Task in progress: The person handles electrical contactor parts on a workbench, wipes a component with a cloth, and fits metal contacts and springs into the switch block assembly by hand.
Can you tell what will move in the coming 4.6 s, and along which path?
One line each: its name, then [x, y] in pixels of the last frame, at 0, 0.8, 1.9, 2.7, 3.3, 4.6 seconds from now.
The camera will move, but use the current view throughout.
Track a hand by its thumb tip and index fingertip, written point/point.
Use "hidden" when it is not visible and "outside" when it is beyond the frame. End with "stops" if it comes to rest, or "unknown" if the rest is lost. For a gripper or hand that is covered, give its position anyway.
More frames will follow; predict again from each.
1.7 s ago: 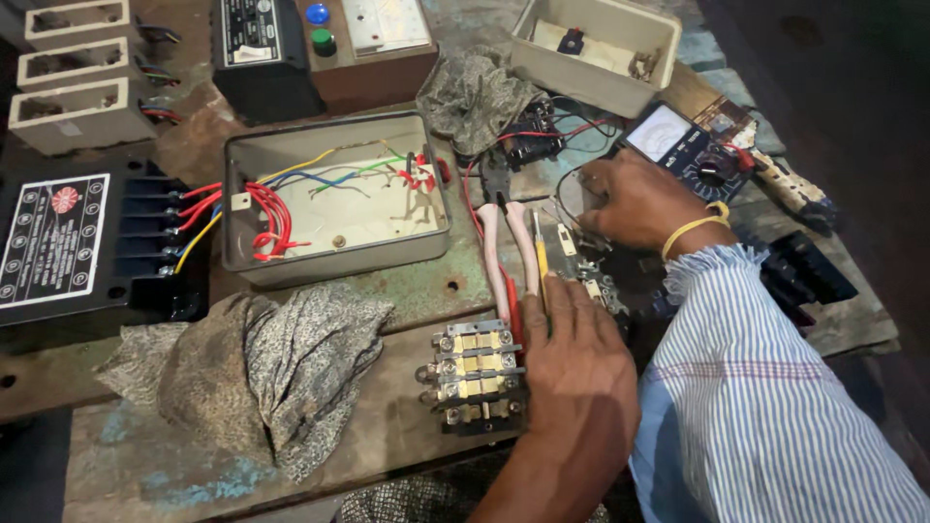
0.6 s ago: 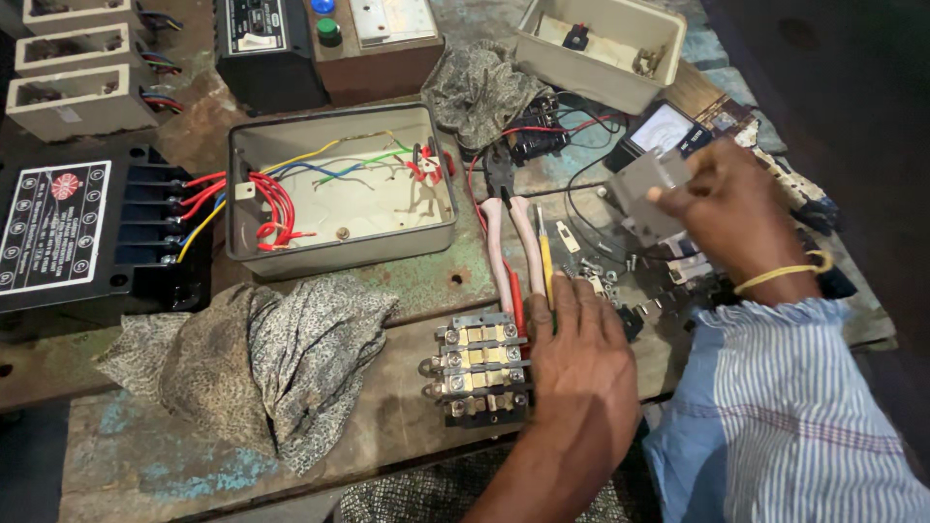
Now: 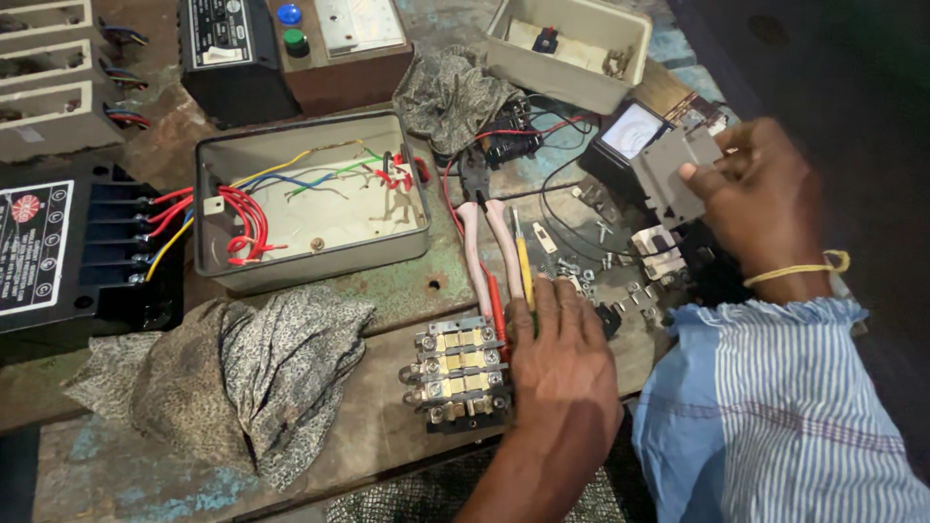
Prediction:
gray cover plate: [677, 174] [579, 194] [551, 219] stops
black analog multimeter: [639, 142] [639, 142] [643, 147] [692, 131] [638, 125] [635, 153]
left hand: [584, 355]/[575, 298] [591, 346]/[576, 290] [609, 342]/[574, 268] [631, 343]/[590, 262] [625, 363]/[566, 287] [534, 299]/[492, 225]
right hand: [687, 170]/[721, 148] [599, 190]/[616, 170] [629, 208]/[662, 117] [664, 186]/[722, 107] [589, 199]/[611, 141] [480, 152]/[497, 97]

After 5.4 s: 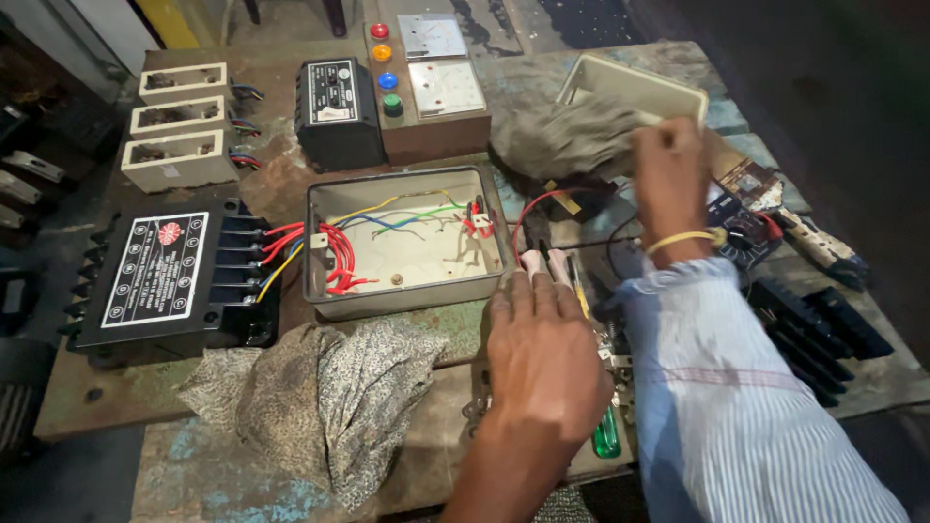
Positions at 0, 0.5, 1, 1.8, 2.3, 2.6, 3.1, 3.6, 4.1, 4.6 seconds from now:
small gray speckled cloth: [567, 138] [768, 99] [774, 180] [562, 280] [548, 264] [541, 264] [531, 269] [566, 212] [551, 205] [558, 231]
black relay component: [581, 196] [581, 196] [581, 196] [581, 196] [593, 183] [621, 202] [651, 184] [621, 208] stops
left hand: [579, 345]/[548, 278] [602, 368]/[556, 280] [590, 351]/[557, 280] [537, 315]/[537, 242] [535, 310]/[538, 231] [537, 299]/[533, 231] [520, 314]/[523, 244] [549, 261]/[563, 183] [556, 272]/[602, 207] [563, 379]/[580, 328]
right hand: [643, 133]/[649, 140] [897, 129]/[871, 106] [914, 157]/[888, 135] [584, 227]/[614, 176] [578, 205]/[619, 164] [596, 229]/[654, 177] [643, 206]/[685, 175] [614, 234]/[650, 192] [700, 309]/[691, 291] [739, 347]/[731, 329]

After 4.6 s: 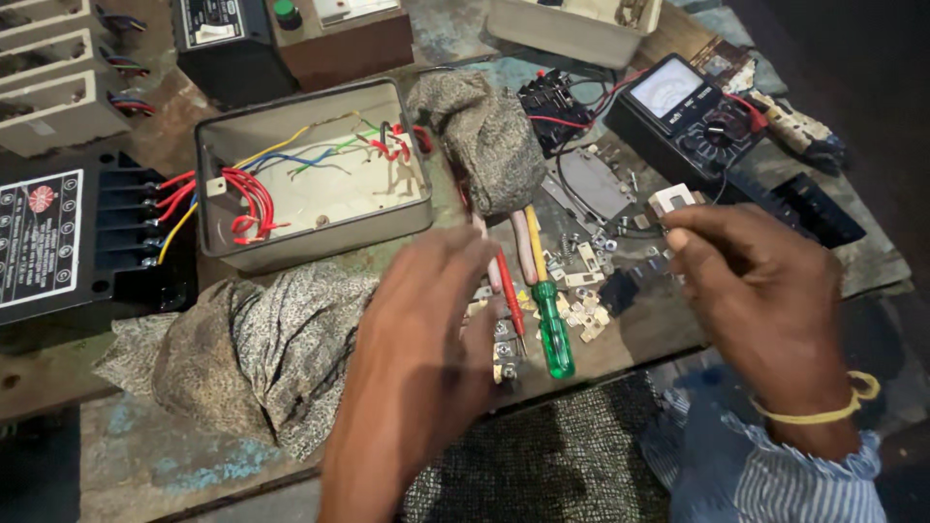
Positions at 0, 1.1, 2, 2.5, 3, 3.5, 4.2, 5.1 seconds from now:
green-handled screwdriver: [546, 298] [557, 292] [560, 282] [572, 271] [560, 263] stops
left hand: [477, 300]/[487, 241] [504, 410]/[489, 276] [495, 408]/[478, 281] [505, 398]/[478, 281] [518, 401]/[480, 273] [526, 421]/[478, 276] [543, 286]/[534, 235] [584, 379]/[601, 357]
right hand: [678, 244]/[671, 226] [565, 354]/[584, 335] [575, 348]/[593, 327] [591, 328]/[609, 309] [557, 277]/[556, 242] [542, 277]/[543, 244] [557, 295]/[575, 257] [618, 348]/[604, 324]

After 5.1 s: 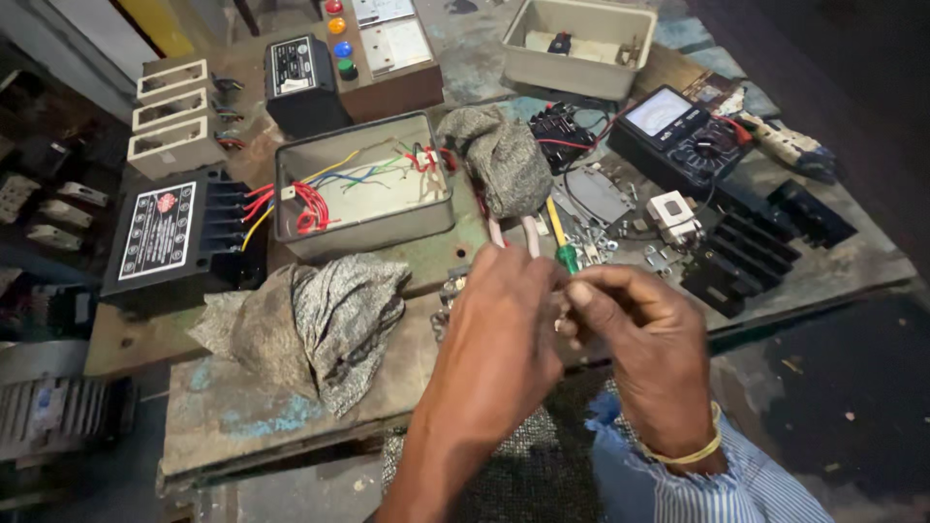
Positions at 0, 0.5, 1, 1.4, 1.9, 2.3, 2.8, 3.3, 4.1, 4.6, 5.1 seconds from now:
small metal contact strip: [561, 295] [555, 380] [542, 406] [544, 418] [540, 420] [558, 418] [548, 418] [548, 410] [563, 411] [546, 411] [543, 411]
left hand: [546, 308]/[558, 288] [532, 407]/[545, 387] [520, 421]/[524, 411] [525, 438]/[526, 425] [521, 423]/[535, 411] [518, 411]/[531, 409] [529, 430]/[546, 412] [532, 411]/[545, 400] [543, 417]/[547, 414] [535, 410]/[535, 396] [525, 416]/[534, 409]
right hand: [580, 292]/[572, 277] [572, 378]/[556, 380] [563, 410]/[551, 389] [567, 416]/[554, 392] [553, 439]/[557, 395] [581, 423]/[550, 405] [571, 408]/[556, 417] [575, 416]/[556, 403] [593, 403]/[570, 410] [572, 411]/[559, 425] [558, 411]/[553, 417]

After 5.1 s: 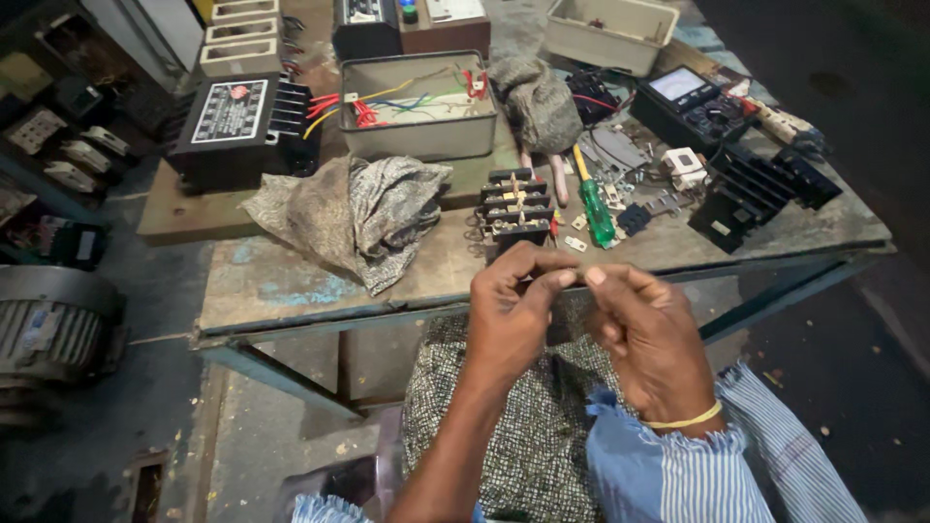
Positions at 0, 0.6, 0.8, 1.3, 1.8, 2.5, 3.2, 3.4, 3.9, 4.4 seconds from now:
small metal contact strip: [583, 273] [558, 233] [568, 178] [518, 165] [505, 157] [504, 159] [498, 157] [494, 153] [498, 157] [503, 164]
left hand: [567, 276]/[577, 268] [546, 244]/[560, 229] [503, 203]/[508, 175] [502, 190]/[502, 173] [494, 189]/[495, 169] stops
right hand: [596, 274]/[589, 283] [579, 236]/[565, 232] [582, 188]/[574, 185] [540, 180]/[536, 172] [532, 175]/[527, 169] [531, 179]/[526, 172] [524, 183]/[519, 168] [521, 181]/[516, 165] [529, 184]/[522, 164] [532, 182]/[522, 177]

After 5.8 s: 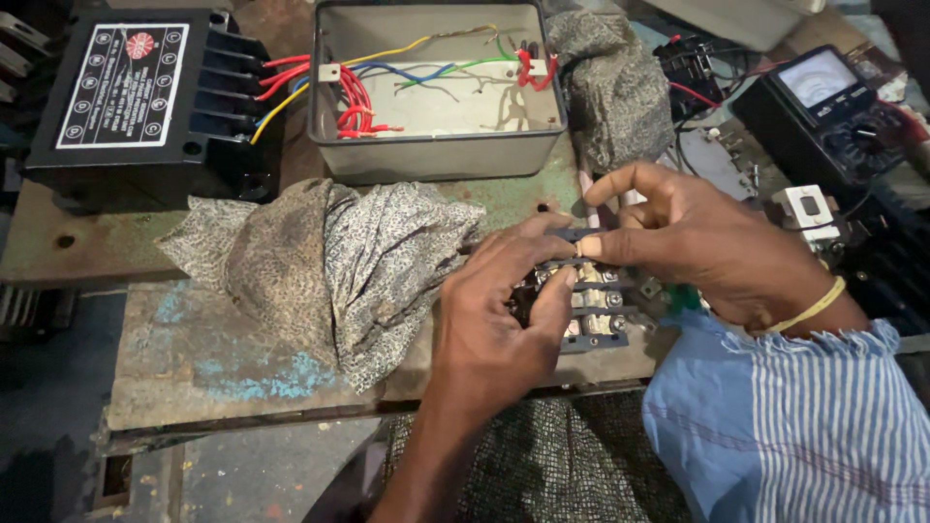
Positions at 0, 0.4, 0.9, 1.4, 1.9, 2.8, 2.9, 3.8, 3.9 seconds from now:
left hand: [561, 281]/[565, 243] [563, 281]/[564, 242] [564, 280]/[564, 246] [571, 286]/[572, 250] [574, 286]/[572, 250] [568, 283]/[570, 243] [566, 286]/[571, 248] [669, 342]/[697, 274] [707, 361]/[743, 288]
right hand: [594, 246]/[595, 204] [601, 242]/[594, 201] [614, 246]/[615, 219] [620, 276]/[598, 242] [621, 281]/[594, 245] [621, 291]/[599, 243] [623, 292]/[601, 246] [829, 208]/[670, 223] [852, 227]/[669, 237]

